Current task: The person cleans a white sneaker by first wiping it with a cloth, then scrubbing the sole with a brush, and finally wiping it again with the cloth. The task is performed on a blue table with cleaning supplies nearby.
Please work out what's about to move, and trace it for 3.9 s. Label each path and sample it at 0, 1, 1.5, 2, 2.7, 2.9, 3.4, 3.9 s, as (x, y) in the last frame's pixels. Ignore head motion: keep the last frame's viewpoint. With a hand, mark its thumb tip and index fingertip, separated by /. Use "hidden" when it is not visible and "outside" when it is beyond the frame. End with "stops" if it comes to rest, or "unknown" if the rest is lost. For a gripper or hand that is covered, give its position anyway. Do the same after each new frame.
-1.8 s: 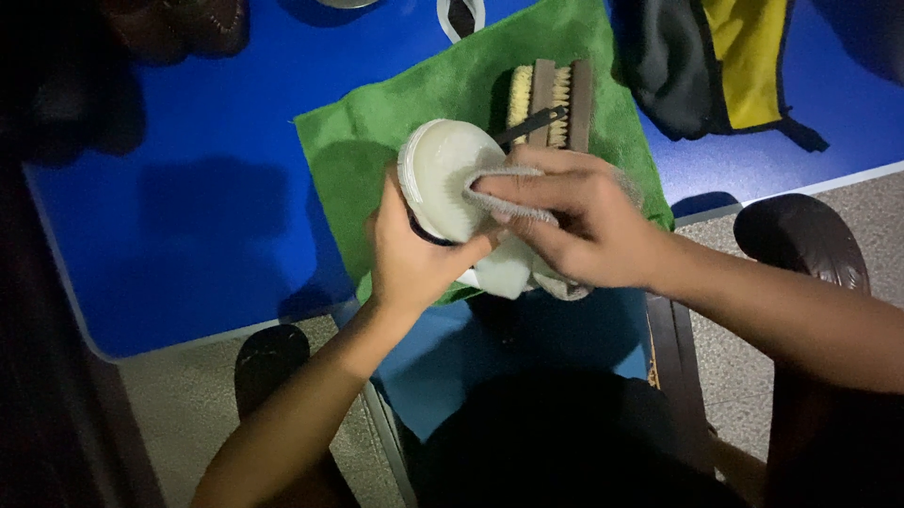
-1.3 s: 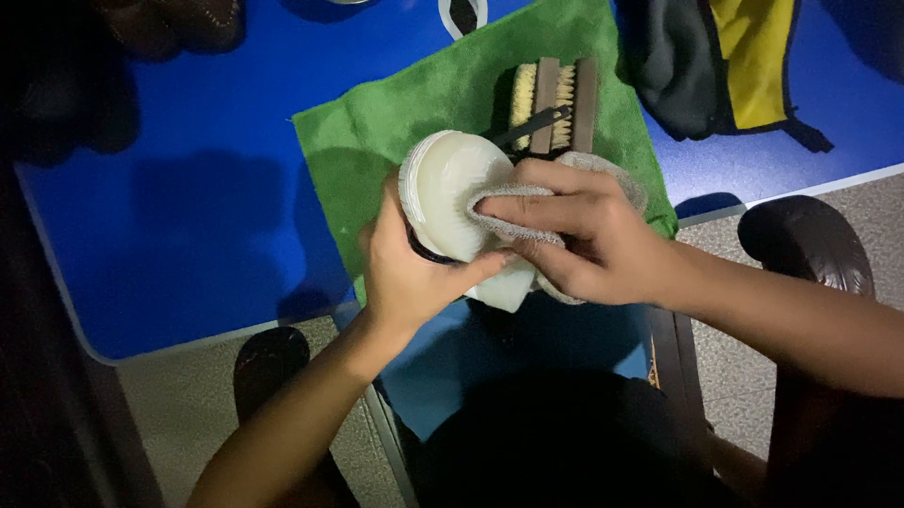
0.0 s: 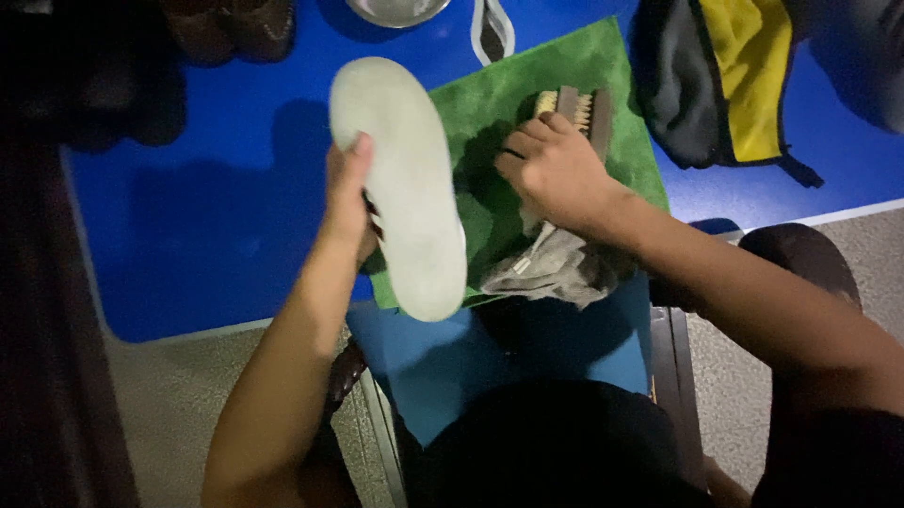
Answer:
white sneaker with black stripes: (405, 190) (470, 265) (451, 277) (446, 273) (446, 273) (444, 267) (461, 222) (455, 180)
thin black brush: hidden (538, 151) (529, 156) (516, 169) (519, 184) (541, 108) (526, 142) (553, 110)
left hand: (368, 132)/(382, 117) (463, 252)/(482, 158) (450, 255)/(488, 181) (450, 252)/(481, 185) (447, 256)/(471, 175) (444, 251)/(453, 162) (468, 233)/(463, 143) (464, 199)/(415, 110)
right hand: (502, 167)/(506, 166) (543, 151)/(563, 133) (533, 157)/(552, 133) (523, 166)/(548, 152) (533, 187)/(549, 175) (550, 109)/(569, 106) (537, 140)/(556, 132) (570, 114)/(608, 121)

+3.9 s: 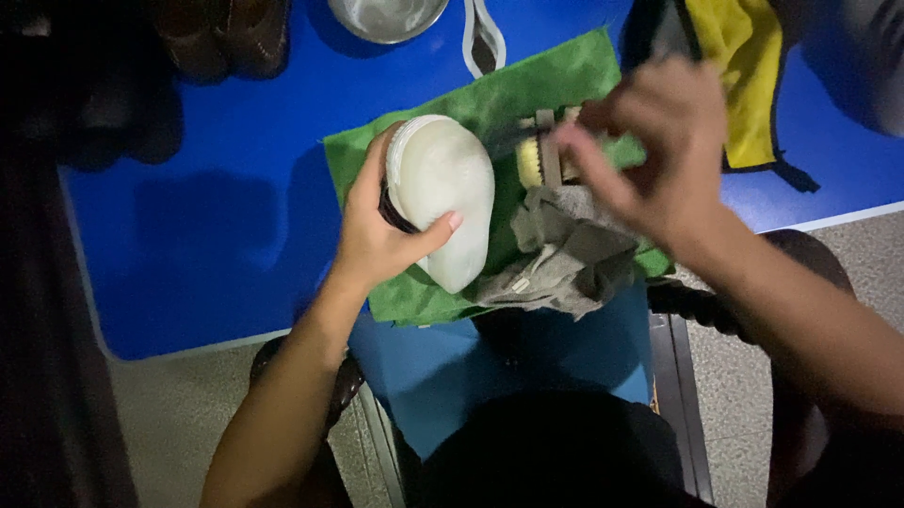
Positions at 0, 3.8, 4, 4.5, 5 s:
white sneaker with black stripes: (445, 198) (439, 224) (446, 232) (450, 274) (446, 274)
thin black brush: (537, 128) hidden (537, 108) (511, 194) (505, 215)
left hand: (454, 216)/(404, 130) (428, 207)/(417, 134) (439, 217)/(437, 145) (453, 259)/(491, 190) (454, 253)/(489, 188)

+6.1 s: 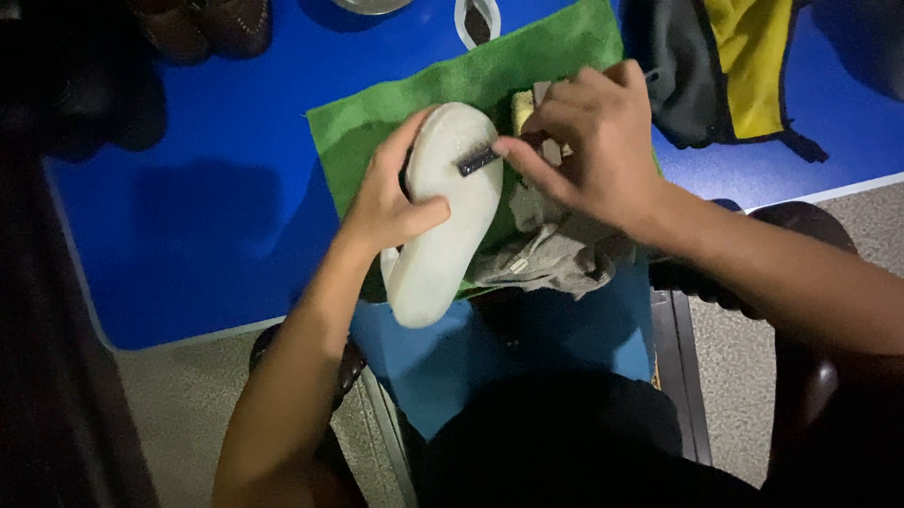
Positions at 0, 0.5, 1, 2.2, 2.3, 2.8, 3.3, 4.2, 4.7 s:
white sneaker with black stripes: (449, 219) (452, 189) (454, 191) (462, 195) (462, 196) (463, 199) (465, 205) (460, 203) (468, 199)
thin black brush: (494, 152) (491, 166) (495, 162) (516, 122) (506, 155) (517, 137) (522, 124) (512, 158) (536, 145)
left hand: (441, 203)/(443, 112) (443, 194)/(426, 94) (443, 198)/(428, 98) (455, 211)/(420, 103) (454, 212)/(419, 104) (458, 216)/(418, 109) (460, 225)/(418, 122) (463, 225)/(417, 127) (470, 229)/(435, 126)
right hand: (492, 152)/(527, 149) (492, 156)/(533, 153) (498, 152)/(540, 148) (523, 126)/(552, 117) (510, 146)/(538, 137) (516, 137)/(545, 127) (521, 133)/(545, 124) (516, 155)/(538, 146) (536, 161)/(558, 138)

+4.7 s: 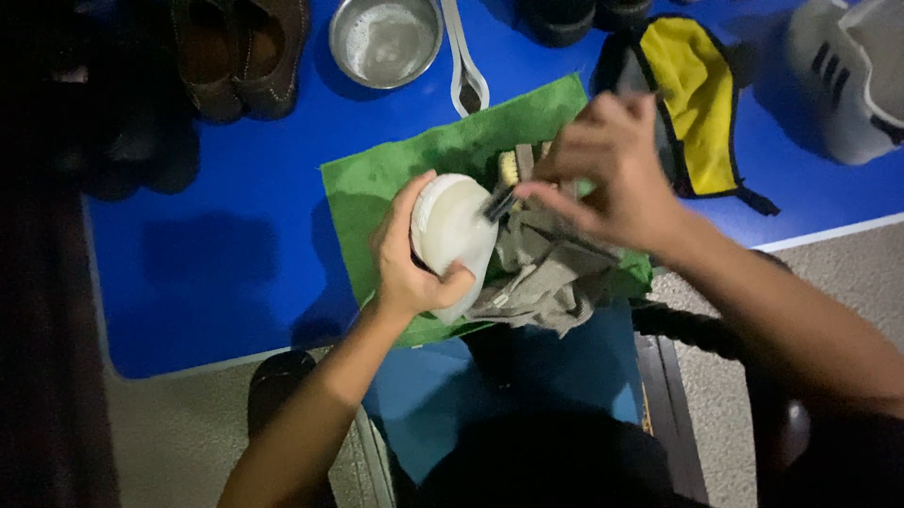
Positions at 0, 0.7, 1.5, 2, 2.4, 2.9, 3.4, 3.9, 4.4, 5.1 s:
white sneaker with black stripes: (455, 240) (454, 242) (459, 235) (464, 238) (468, 248) (473, 249) (475, 252) (473, 262) (470, 256) (471, 240)
thin black brush: (511, 195) (514, 188) (493, 194) (487, 204) (499, 187) (490, 205) (487, 216) (486, 215) (487, 209) (505, 211)
left hand: (457, 266)/(428, 179) (453, 265)/(432, 174) (460, 254)/(429, 167) (465, 254)/(437, 166) (466, 263)/(449, 172) (467, 258)/(447, 166) (472, 259)/(444, 166) (463, 267)/(458, 169) (458, 260)/(445, 167) (469, 260)/(440, 177)
right hand: (511, 208)/(530, 190) (514, 200)/(535, 190) (493, 198)/(518, 184) (494, 198)/(518, 188) (501, 187)/(528, 183) (501, 198)/(521, 198) (498, 211)/(514, 213) (499, 213)/(514, 213) (500, 205)/(517, 208) (508, 217)/(531, 209)

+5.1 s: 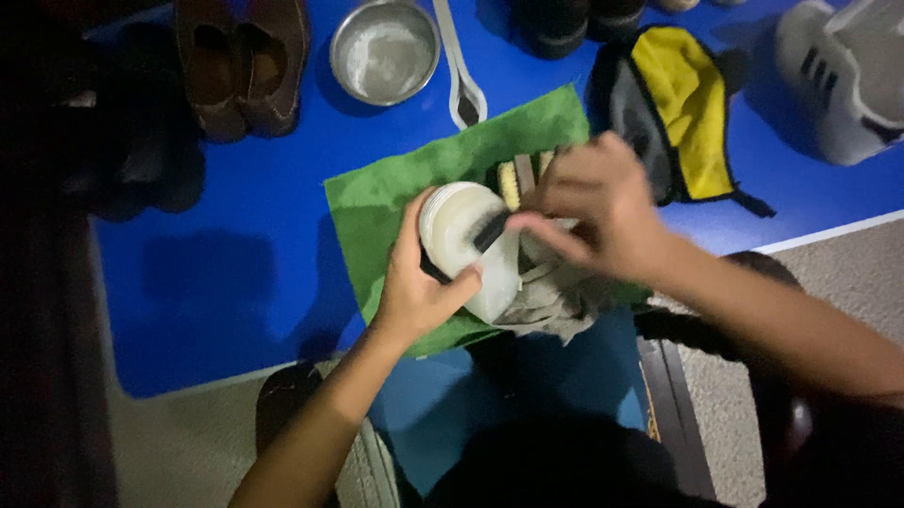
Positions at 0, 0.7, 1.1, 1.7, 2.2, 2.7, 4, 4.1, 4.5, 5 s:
white sneaker with black stripes: (472, 250) (468, 244) (469, 247) (466, 230) (473, 245) (473, 248) (474, 244) (471, 245) stops
thin black brush: (504, 222) (507, 193) (490, 226) (512, 175) (502, 227) (501, 236) (513, 213) (506, 224) (509, 219) (492, 235)
left hand: (470, 270)/(440, 189) (465, 262)/(431, 187) (467, 259)/(435, 185) (468, 250)/(431, 175) (478, 265)/(439, 188) (478, 269)/(444, 191) (480, 268)/(436, 195) (479, 266)/(435, 192) (480, 268)/(435, 193) (475, 262)/(427, 191)
right hand: (507, 226)/(530, 218) (506, 211)/(536, 209) (494, 222)/(514, 217) (512, 185)/(536, 182) (503, 225)/(539, 211) (505, 234)/(531, 219) (510, 219)/(534, 209) (509, 216)/(532, 208) (508, 217)/(536, 207) (502, 222)/(523, 220)

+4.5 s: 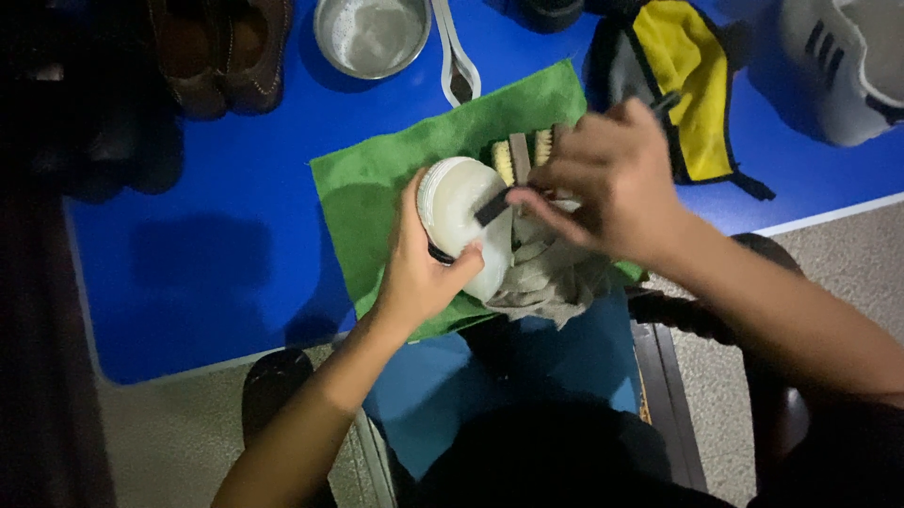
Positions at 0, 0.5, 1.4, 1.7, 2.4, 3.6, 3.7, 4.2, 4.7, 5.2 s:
white sneaker with black stripes: (466, 226) (461, 221) (448, 211) (453, 210) (452, 213) (449, 213) (455, 213) (461, 216) (468, 215) (468, 219)
thin black brush: (507, 196) (489, 214) (474, 228) (477, 209) (481, 202) (472, 220) (486, 189) (486, 186) (488, 185) (492, 171)
left hand: (475, 248)/(429, 169) (470, 242)/(420, 167) (466, 230)/(406, 177) (465, 231)/(408, 176) (460, 235)/(402, 180) (465, 234)/(406, 184) (467, 231)/(409, 182) (469, 243)/(416, 191) (478, 240)/(425, 183) (479, 241)/(424, 185)
right hand: (506, 194)/(535, 183) (500, 199)/(522, 198) (489, 216)/(504, 220) (493, 214)/(504, 218) (482, 216)/(498, 227) (479, 220)/(498, 229) (483, 205)/(502, 217) (488, 201)/(503, 215) (492, 199)/(504, 210) (493, 191)/(507, 206)

